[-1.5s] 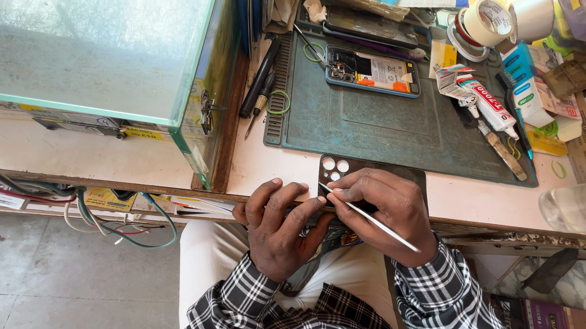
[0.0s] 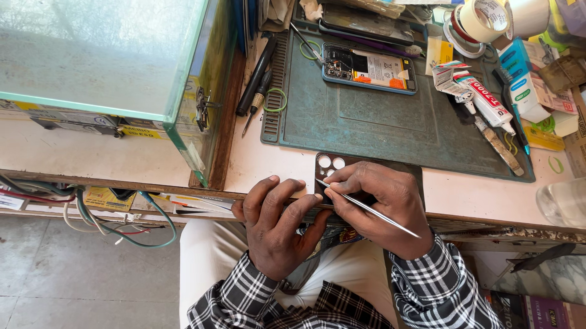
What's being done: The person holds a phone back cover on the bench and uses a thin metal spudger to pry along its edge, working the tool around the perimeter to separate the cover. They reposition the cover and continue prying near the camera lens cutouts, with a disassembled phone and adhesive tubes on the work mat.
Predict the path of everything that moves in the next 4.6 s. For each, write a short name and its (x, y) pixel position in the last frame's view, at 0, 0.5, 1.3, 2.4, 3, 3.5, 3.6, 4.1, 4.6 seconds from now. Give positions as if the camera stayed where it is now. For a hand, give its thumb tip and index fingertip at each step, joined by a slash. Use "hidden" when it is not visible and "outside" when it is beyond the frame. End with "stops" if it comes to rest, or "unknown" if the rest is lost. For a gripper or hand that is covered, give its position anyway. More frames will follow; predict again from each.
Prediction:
thin metal tweezers: (368, 208) (372, 206) (375, 202) (375, 205) (395, 218) (426, 194) (428, 188) (419, 212) (403, 196)
dark phone back cover: (368, 181) (373, 183) (372, 184) (372, 185) (374, 192) stops
left hand: (326, 212)/(316, 198) (328, 214)/(319, 198) (315, 214)/(317, 197) (314, 216)/(317, 198) (323, 226)/(320, 216) (321, 246)/(307, 247) (331, 249)/(310, 230) (316, 229)/(316, 209) (318, 220)/(316, 199)
right hand: (331, 196)/(338, 190) (335, 196)/(342, 189) (335, 194)/(345, 190) (336, 192)/(345, 190) (350, 229)/(354, 221) (402, 191)/(396, 190) (408, 182)/(397, 179) (384, 199)/(395, 178) (366, 192)/(365, 186)

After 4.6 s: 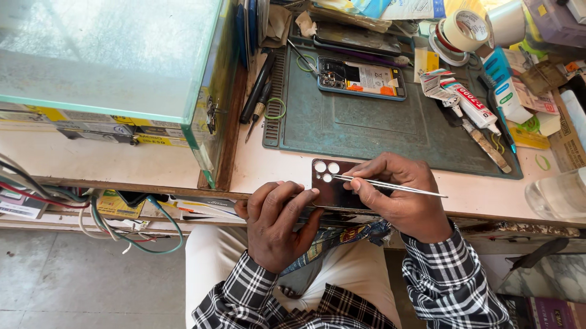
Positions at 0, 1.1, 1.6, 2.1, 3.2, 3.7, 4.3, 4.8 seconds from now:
thin metal tweezers: (390, 186) (375, 201) (394, 191) (384, 192) (382, 195) (390, 191) (379, 191) (386, 193)
left hand: (316, 211)/(313, 191) (332, 206)/(317, 187) (334, 207)/(318, 187) (333, 206)/(317, 187) (333, 206)/(317, 187) (331, 205)/(315, 187) stops
right hand: (357, 183)/(357, 179) (344, 188)/(352, 182) (357, 182)/(364, 181) (352, 183)/(359, 179) (349, 186)/(355, 182) (356, 180)/(362, 178) (346, 185)/(352, 177) (351, 183)/(357, 177)

